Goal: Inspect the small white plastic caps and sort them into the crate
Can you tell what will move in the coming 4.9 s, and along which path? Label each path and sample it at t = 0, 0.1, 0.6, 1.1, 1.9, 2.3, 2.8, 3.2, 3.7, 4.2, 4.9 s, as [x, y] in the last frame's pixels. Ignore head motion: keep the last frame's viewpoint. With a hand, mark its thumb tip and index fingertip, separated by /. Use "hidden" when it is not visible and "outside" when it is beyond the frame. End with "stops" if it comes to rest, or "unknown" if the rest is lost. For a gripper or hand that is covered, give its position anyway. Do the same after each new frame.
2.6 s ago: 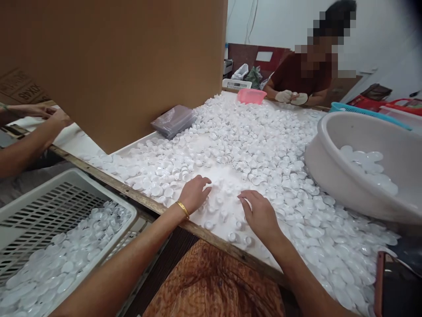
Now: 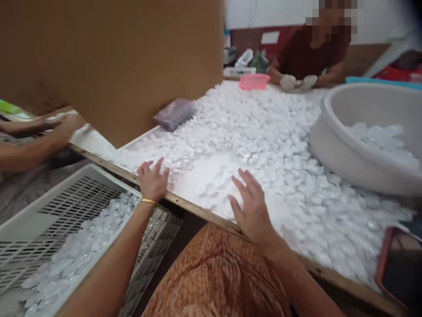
white round plastic cap: hidden hidden hidden hidden hidden [252, 203] [249, 207] [247, 208] [246, 215] stops
left hand: [169, 169]/[164, 159] [170, 169]/[164, 158] [220, 186]/[225, 180] [251, 214]/[254, 208] [235, 207]/[237, 203] [243, 199]/[243, 198] [245, 208]/[248, 208] [244, 217]/[248, 213] [249, 222]/[253, 216] [276, 219]/[272, 220] [249, 190]/[250, 191]
right hand: [234, 197]/[232, 179] [263, 194]/[263, 177] [286, 205]/[280, 195] [266, 226]/[264, 215] [269, 208]/[266, 209] [260, 209]/[255, 209] [254, 216]/[249, 212] [258, 221]/[246, 206] [276, 230]/[266, 216] [289, 222]/[285, 212] [255, 194]/[253, 191]

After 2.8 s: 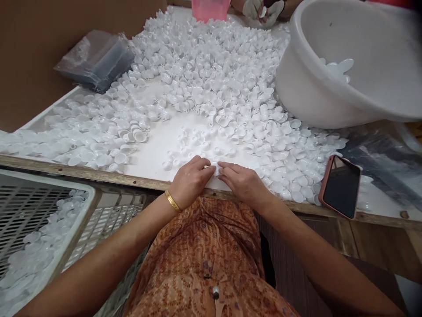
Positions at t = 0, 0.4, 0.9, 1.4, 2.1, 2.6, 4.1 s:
white round plastic cap: [217, 170] [216, 172] [213, 179] stops
white round plastic cap: hidden hidden hidden hidden [217, 157] [219, 159] [214, 169]
left hand: [213, 172]/[216, 171] [212, 182]/[217, 176] [217, 186]/[221, 178] [244, 175]/[241, 176] [215, 153]/[217, 153] [216, 168]/[219, 159] [234, 140]/[232, 143]
right hand: [222, 178]/[217, 175] [227, 181]/[214, 170] [244, 186]/[234, 175] [255, 175]/[251, 166] [222, 155]/[220, 153] [224, 153]/[221, 157] [239, 146]/[237, 142]

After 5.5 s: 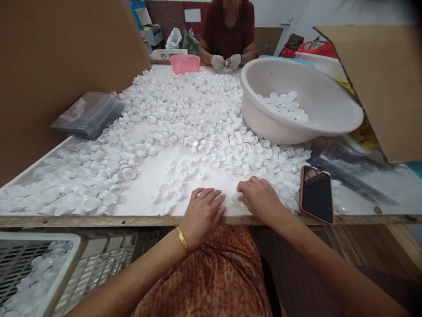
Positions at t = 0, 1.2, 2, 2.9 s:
left hand: [223, 204]/[226, 197] [198, 183]/[202, 183] [193, 202]/[196, 189] [210, 187]/[215, 178]
right hand: [239, 197]/[240, 195] [202, 173]/[203, 170] [221, 206]/[221, 200] [227, 189]/[227, 182]

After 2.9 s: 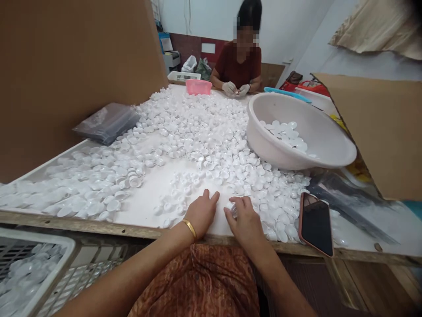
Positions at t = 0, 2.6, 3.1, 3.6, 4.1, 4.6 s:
handful of white plastic discs: hidden hidden [308, 119] [225, 200] [221, 205] hidden
right hand: [227, 208]/[228, 201] [273, 138]/[272, 139] [294, 124]/[292, 126] [221, 199]/[216, 188] [224, 212]/[218, 197] [187, 220]/[186, 207]

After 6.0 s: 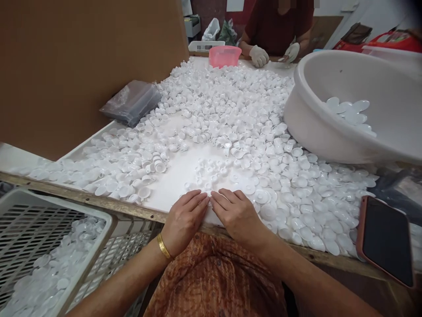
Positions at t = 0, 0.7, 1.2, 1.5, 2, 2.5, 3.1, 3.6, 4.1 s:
white round plastic cap: [210, 197] [214, 209] [222, 212] stops
white round plastic cap: hidden hidden hidden [210, 190] [212, 184] [210, 188] [216, 188] [220, 186] [220, 187]
left hand: [207, 208]/[213, 201] [214, 216]/[220, 210] [207, 194]/[211, 189] [201, 191]/[207, 185] [206, 185]/[207, 187] [207, 188]/[207, 189] [215, 198]/[211, 199] [217, 193]/[217, 191] [217, 197]/[220, 192]
right hand: [218, 209]/[210, 202] [223, 212]/[215, 201] [242, 188]/[245, 178] [209, 196]/[211, 184] [213, 179]/[214, 188] [212, 189]/[212, 188] [221, 182]/[216, 175] [220, 192]/[220, 187] [225, 185]/[220, 180]

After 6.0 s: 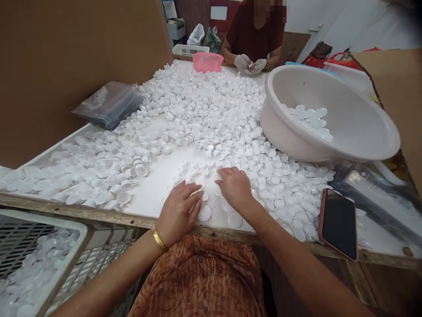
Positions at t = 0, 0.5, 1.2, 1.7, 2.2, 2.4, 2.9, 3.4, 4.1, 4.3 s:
white round plastic cap: hidden hidden [207, 173] [208, 173] [209, 174] [210, 176] [211, 176] [214, 198] [210, 201] [210, 201]
left hand: [200, 202]/[205, 195] [197, 178]/[201, 176] [204, 175]/[203, 177] [204, 179]/[205, 178] [204, 180]/[205, 181] [205, 182]/[207, 181] [208, 184]/[208, 183] [211, 202]/[211, 202] [203, 167]/[207, 164] [210, 169]/[212, 171]
right hand: [217, 181]/[216, 177] [220, 172]/[219, 175] [209, 171]/[207, 170] [210, 169]/[208, 173] [209, 171]/[207, 170] [209, 171]/[207, 173] [210, 172]/[208, 173] [224, 188]/[222, 183] [228, 162]/[223, 158] [230, 164]/[227, 161]

